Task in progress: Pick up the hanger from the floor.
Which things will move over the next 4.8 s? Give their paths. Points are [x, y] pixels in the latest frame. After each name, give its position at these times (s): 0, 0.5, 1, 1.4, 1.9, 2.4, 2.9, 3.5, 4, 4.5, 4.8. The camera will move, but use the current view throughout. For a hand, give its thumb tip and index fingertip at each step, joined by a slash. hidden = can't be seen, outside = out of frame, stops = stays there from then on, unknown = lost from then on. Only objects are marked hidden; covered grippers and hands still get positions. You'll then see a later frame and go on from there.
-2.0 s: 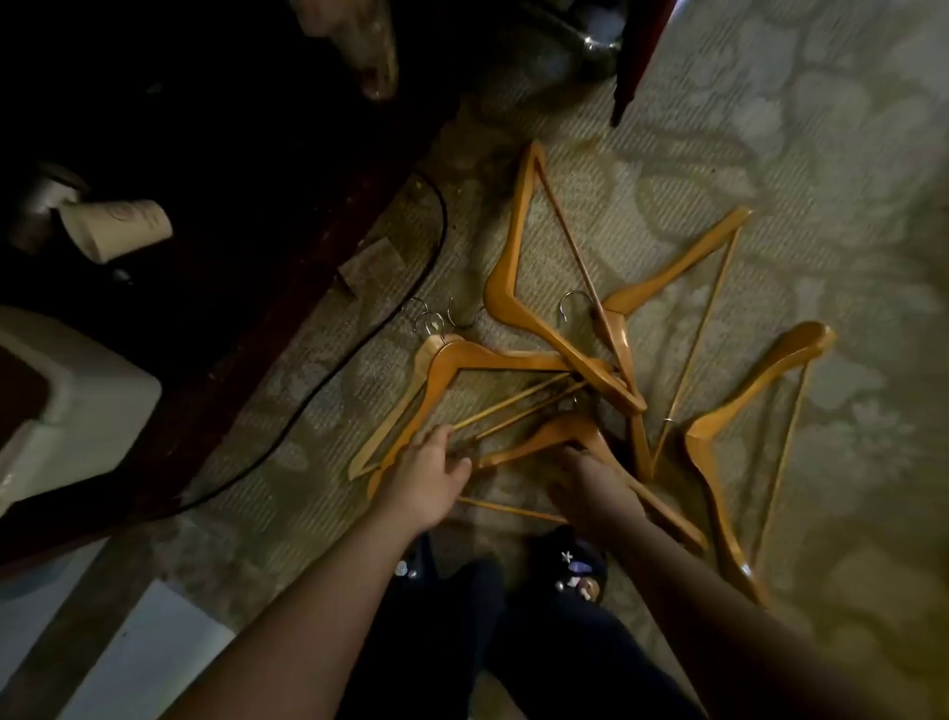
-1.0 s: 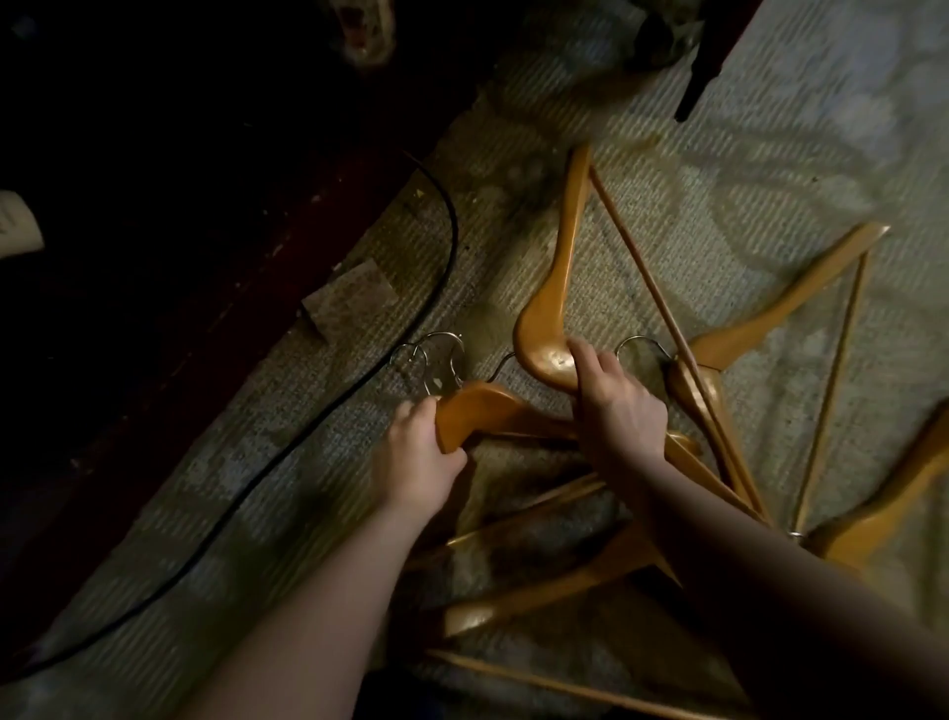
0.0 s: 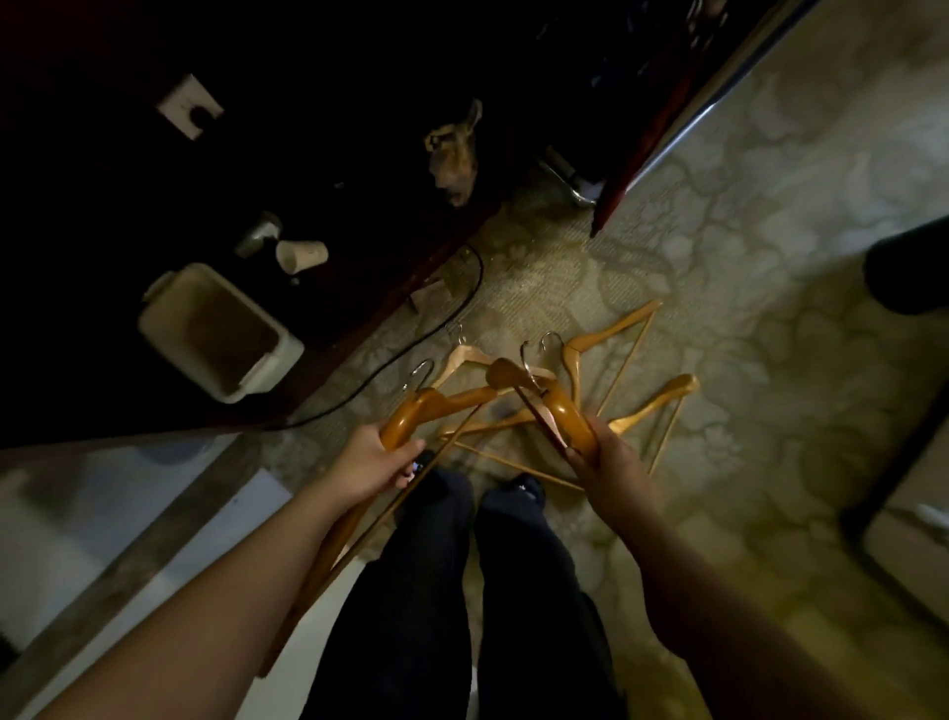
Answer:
slim wooden hanger with notches: [423, 405] [272, 549] outside outside outside outside outside outside outside outside hidden
wide-shouldered wooden hanger: [558, 404] [468, 520] [500, 631] outside outside outside outside outside outside outside hidden
left hand: [420, 443]/[414, 451] [296, 584]/[292, 580] outside outside outside outside outside outside outside outside unknown
right hand: [565, 450]/[574, 419] [521, 535]/[525, 503] [553, 572]/[540, 528] [532, 636]/[506, 597] outside outside outside outside outside outside outside

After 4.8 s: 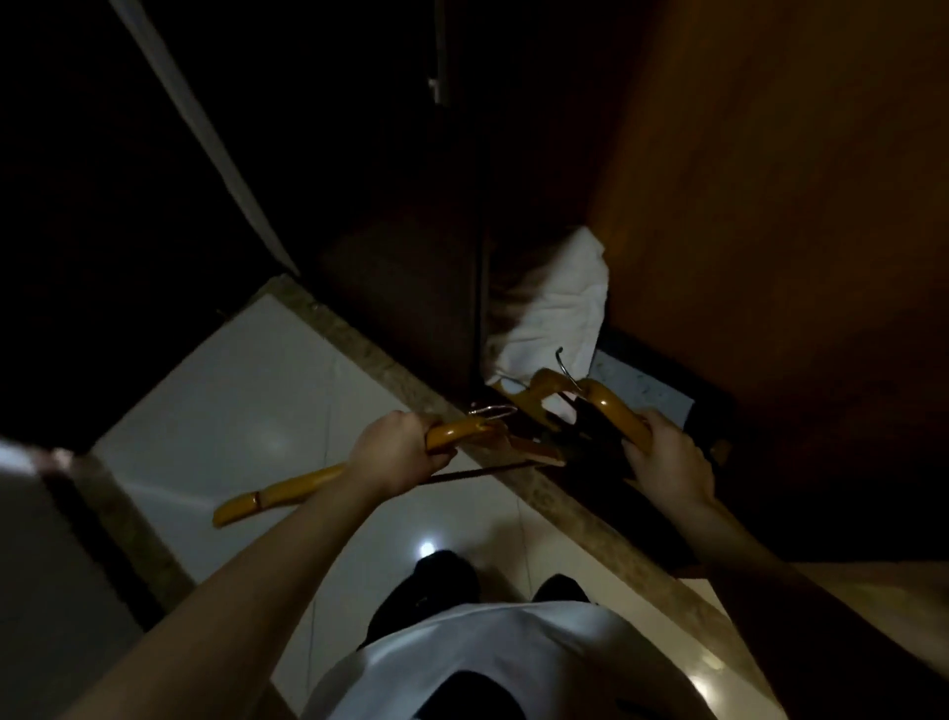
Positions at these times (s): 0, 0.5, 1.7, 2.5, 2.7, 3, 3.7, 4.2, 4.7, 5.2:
slim wooden hanger with notches: [463, 429] [535, 311] outside outside outside outside outside outside hidden outside
wide-shouldered wooden hanger: [596, 395] [713, 268] hidden hidden outside outside outside outside outside hidden
left hand: [451, 445]/[445, 441] [523, 300]/[521, 284] outside outside outside outside outside outside outside outside
right hand: [625, 437]/[630, 416] [700, 318]/[725, 305] unknown

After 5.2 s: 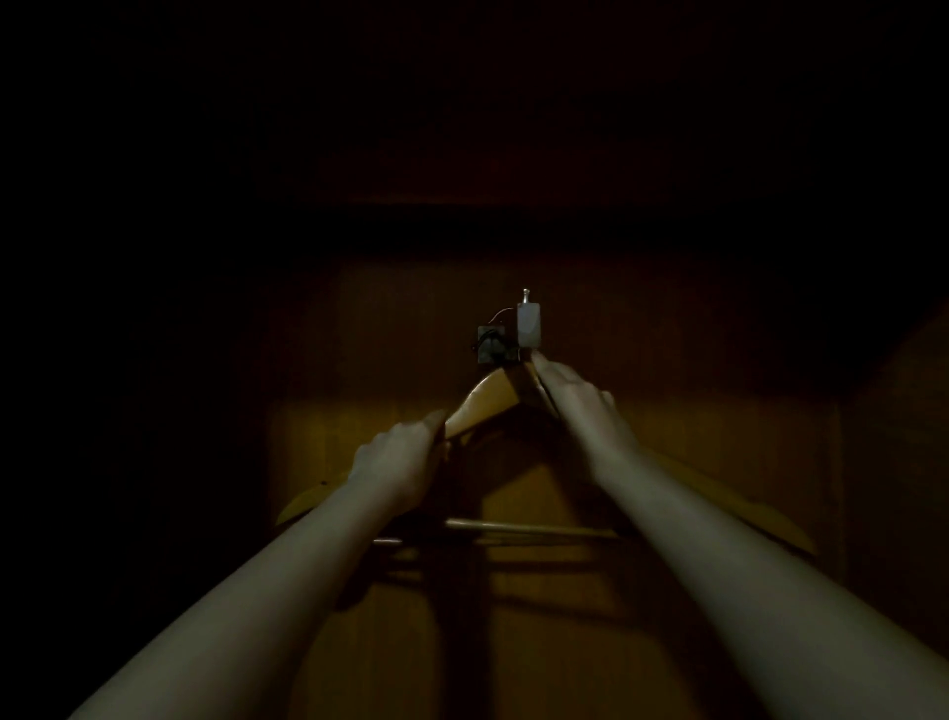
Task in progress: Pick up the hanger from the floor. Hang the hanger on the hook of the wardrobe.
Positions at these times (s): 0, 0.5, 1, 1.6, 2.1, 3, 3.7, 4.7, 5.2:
slim wooden hanger with notches: [501, 390] [500, 409] [498, 411] [498, 411] hidden hidden hidden hidden hidden
left hand: [446, 439]/[452, 411] [436, 465]/[435, 449] [453, 475]/[433, 416] outside unknown
right hand: [542, 417]/[531, 347] [521, 434]/[536, 374] [521, 439]/[536, 377] outside unknown

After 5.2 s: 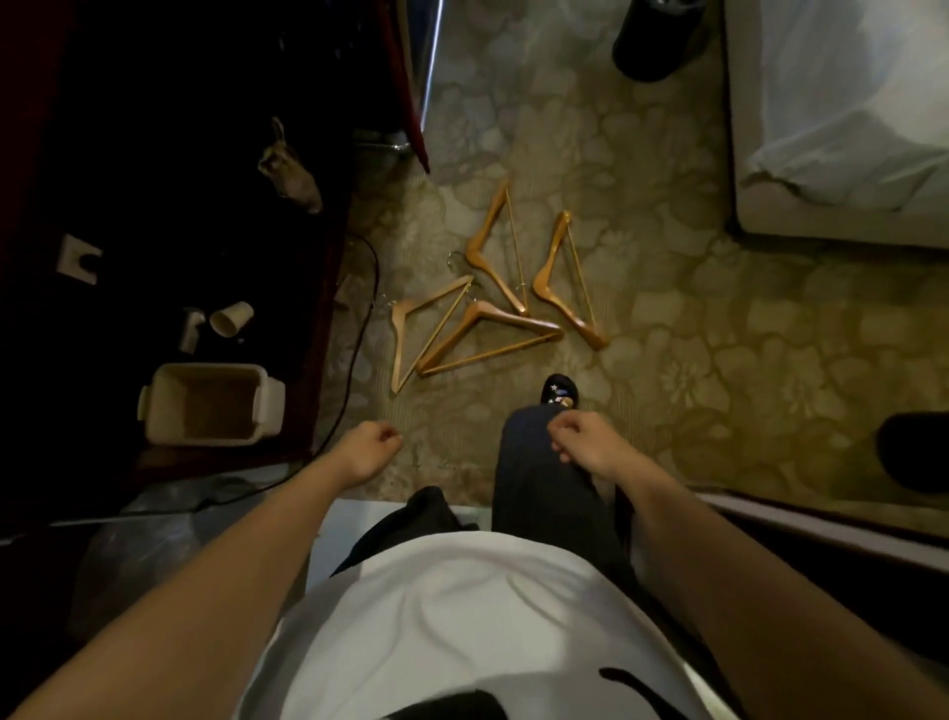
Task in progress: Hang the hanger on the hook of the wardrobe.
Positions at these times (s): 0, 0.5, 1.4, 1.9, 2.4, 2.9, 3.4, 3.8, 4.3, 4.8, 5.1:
thick wooden hanger with large hook: [480, 310] [480, 310] [476, 312] [482, 311] [437, 288] [416, 296] [423, 297] [423, 295] [441, 323] [455, 327] [447, 323]
wooden hanger with center seam: [474, 254] [474, 254] [474, 254] [474, 254] [474, 254] [470, 251] [468, 244] [475, 241] [462, 271] [462, 263] [462, 263]
wooden hanger with broad rounded ends: [543, 286] [543, 286] [543, 286] [543, 286] [543, 286] [543, 286] [543, 286] [543, 286] [543, 286] [526, 290] [519, 276]
left hand: [401, 436]/[399, 444] [548, 277]/[547, 287] [474, 315]/[456, 306] [483, 321]/[470, 315] [452, 296]/[449, 297] [437, 298]/[439, 303] [440, 303]/[442, 303] [441, 301]/[443, 304] [456, 330]/[456, 333] stops
right hand: [556, 429]/[547, 443] [625, 284]/[627, 289] [487, 315]/[483, 300] [495, 311]/[484, 289] [465, 278]/[456, 260] [480, 281]/[485, 264] [484, 277]/[483, 269] [493, 279]/[491, 278] [480, 313]/[481, 308] [503, 302]/[501, 298] [495, 286]/[493, 287]

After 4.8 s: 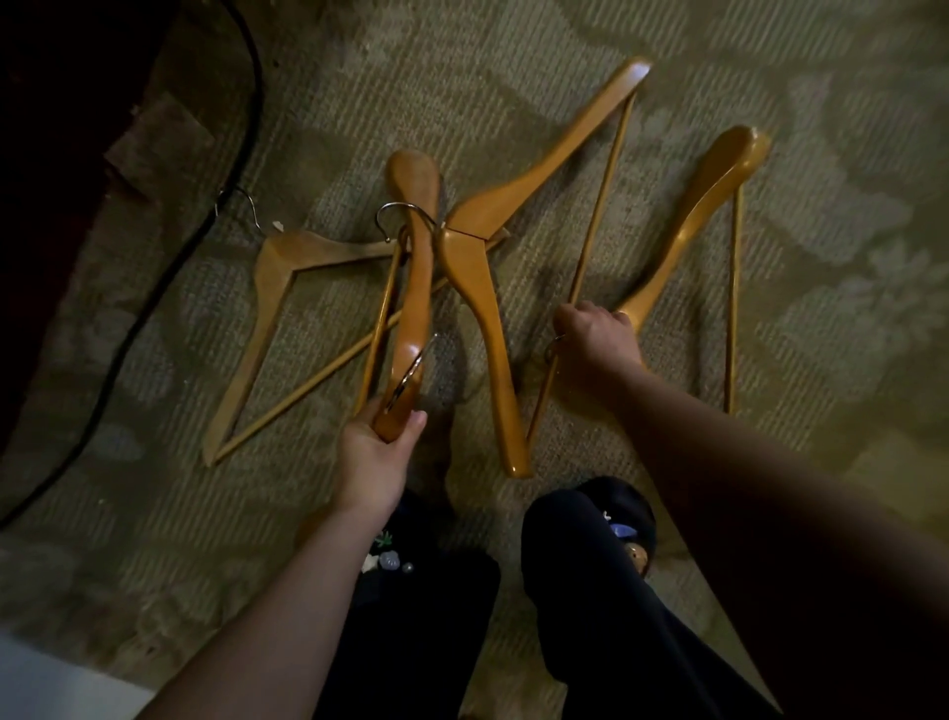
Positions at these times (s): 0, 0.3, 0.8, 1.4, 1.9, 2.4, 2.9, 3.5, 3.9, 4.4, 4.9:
thick wooden hanger with large hook: [406, 364] [387, 347] [377, 341] [300, 329] hidden hidden hidden hidden hidden hidden hidden
wooden hanger with center seam: [464, 238] [464, 238] [464, 238] [410, 175] hidden hidden hidden hidden hidden hidden hidden
wooden hanger with broad rounded ends: [630, 324] [637, 287] [660, 313] [656, 318] [656, 318] [656, 318] hidden hidden hidden hidden hidden
left hand: [421, 411]/[418, 407] [406, 400]/[406, 400] [395, 393]/[394, 390] [335, 386]/[338, 397] unknown
right hand: [559, 337]/[556, 321] [557, 292]/[550, 288] [576, 324]/[574, 313] [464, 303]/[473, 280] [576, 431]/[582, 472] unknown

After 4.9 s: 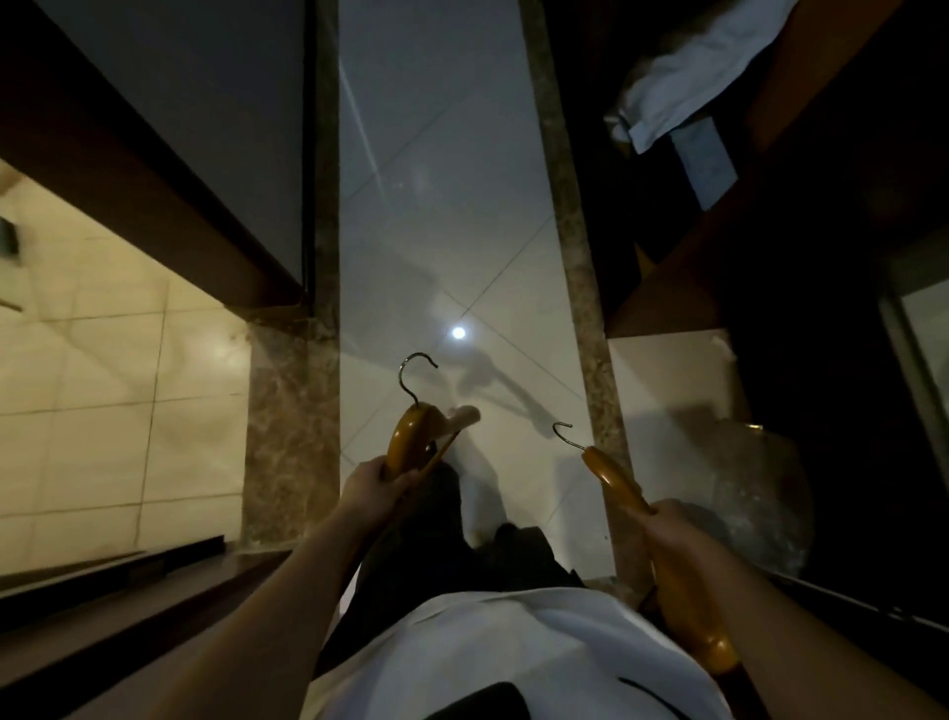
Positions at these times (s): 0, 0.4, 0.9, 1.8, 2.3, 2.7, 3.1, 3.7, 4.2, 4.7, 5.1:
thick wooden hanger with large hook: [417, 429] [329, 317] [301, 188] outside outside outside outside outside outside outside outside
wooden hanger with center seam: [603, 466] [501, 304] [450, 143] [569, 15] outside outside outside outside outside outside outside
left hand: [414, 472]/[411, 472] [320, 349]/[317, 353] [289, 212]/[287, 223] outside outside outside outside outside outside outside outside
right hand: [625, 508]/[633, 527] [518, 327]/[528, 347] [481, 169]/[483, 180] [560, 35]/[572, 53] outside outside outside outside outside outside outside

